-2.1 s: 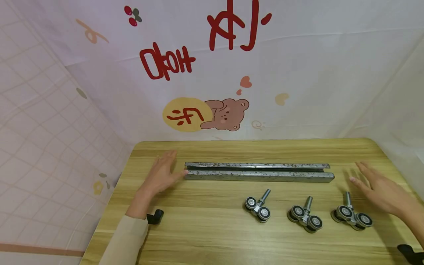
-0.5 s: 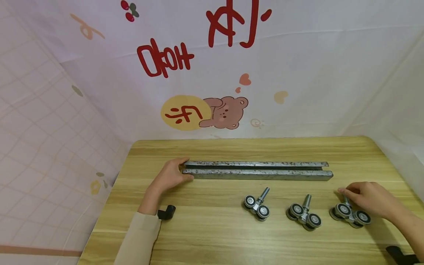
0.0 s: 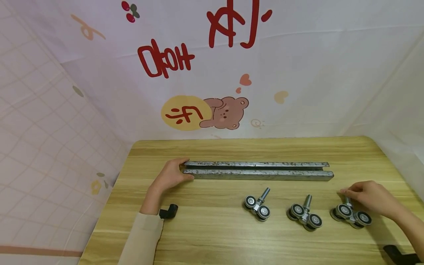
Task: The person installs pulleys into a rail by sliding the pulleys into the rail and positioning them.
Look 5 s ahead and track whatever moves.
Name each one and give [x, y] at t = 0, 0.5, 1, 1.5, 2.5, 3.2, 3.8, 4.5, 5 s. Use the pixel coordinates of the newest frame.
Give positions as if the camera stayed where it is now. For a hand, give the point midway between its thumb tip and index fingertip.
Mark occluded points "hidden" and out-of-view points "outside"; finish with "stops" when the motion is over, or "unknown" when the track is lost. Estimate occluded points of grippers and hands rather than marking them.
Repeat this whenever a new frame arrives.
four-wheel metal pulley with bolt: [351, 213] [351, 214] [352, 216] [352, 217] [351, 215] [347, 206] [344, 196] [347, 187] [349, 181]
right hand: [346, 192] [347, 193] [350, 194] [351, 192] [351, 191] [354, 190] [359, 187] [362, 178] [365, 171]

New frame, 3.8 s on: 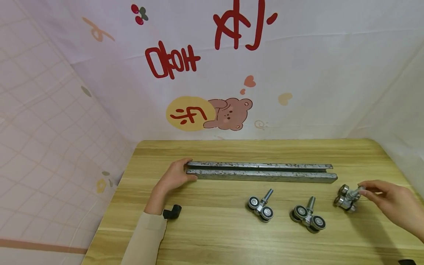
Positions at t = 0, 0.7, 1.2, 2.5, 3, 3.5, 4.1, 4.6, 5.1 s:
four-wheel metal pulley with bolt: [347, 198] [351, 189] [353, 183] [350, 175] [347, 175] [344, 174] [342, 173] [338, 174] [334, 173]
right hand: [363, 189] [365, 180] [369, 174] [365, 165] [361, 164] [357, 164] [354, 164] [350, 164] [346, 164]

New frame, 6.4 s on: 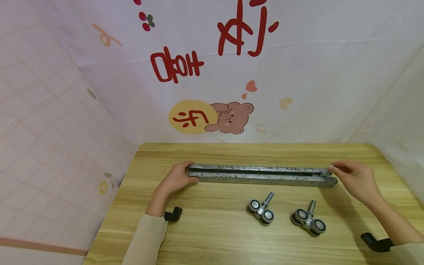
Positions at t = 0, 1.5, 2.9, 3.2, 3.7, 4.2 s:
four-wheel metal pulley with bolt: [324, 175] [310, 174] [296, 173] [293, 172] [288, 172] [282, 172]
right hand: [332, 167] [317, 167] [303, 168] [300, 168] [293, 167] [287, 167]

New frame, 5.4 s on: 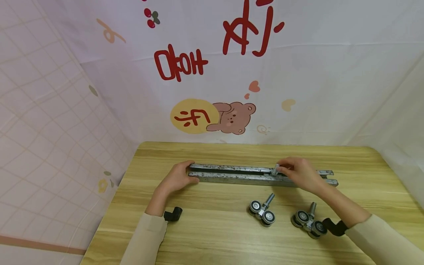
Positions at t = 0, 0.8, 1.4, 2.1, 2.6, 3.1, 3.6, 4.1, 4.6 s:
four-wheel metal pulley with bolt: [274, 172] [266, 172] [261, 171] [253, 170] [249, 170] [246, 170] [241, 170] [234, 170] [229, 169]
right hand: [278, 167] [269, 168] [264, 167] [256, 166] [251, 166] [248, 167] [242, 167] [235, 166] [229, 166]

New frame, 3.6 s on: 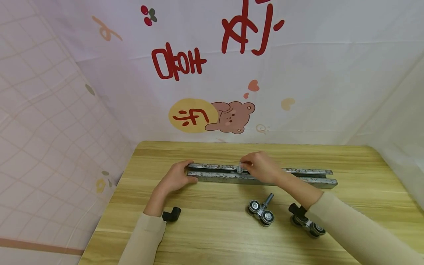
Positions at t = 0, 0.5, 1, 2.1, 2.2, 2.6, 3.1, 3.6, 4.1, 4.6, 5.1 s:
four-wheel metal pulley with bolt: [240, 170] [234, 170] [228, 169] [218, 169] [217, 169] [213, 169] stops
right hand: [241, 166] [234, 166] [228, 166] [216, 165] [215, 165] [211, 165] [210, 163] [221, 159] [243, 160] [274, 168] [299, 178]

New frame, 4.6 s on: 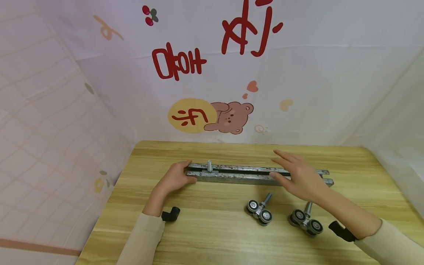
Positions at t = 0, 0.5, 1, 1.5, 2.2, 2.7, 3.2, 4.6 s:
four-wheel metal pulley with bolt: [306, 221] [306, 221] [306, 221] [306, 221] [306, 220] [308, 221] [309, 223] [311, 212]
right hand: [272, 168] [296, 177] [310, 187] [306, 200] [306, 205] [307, 202] [308, 201] [319, 208]

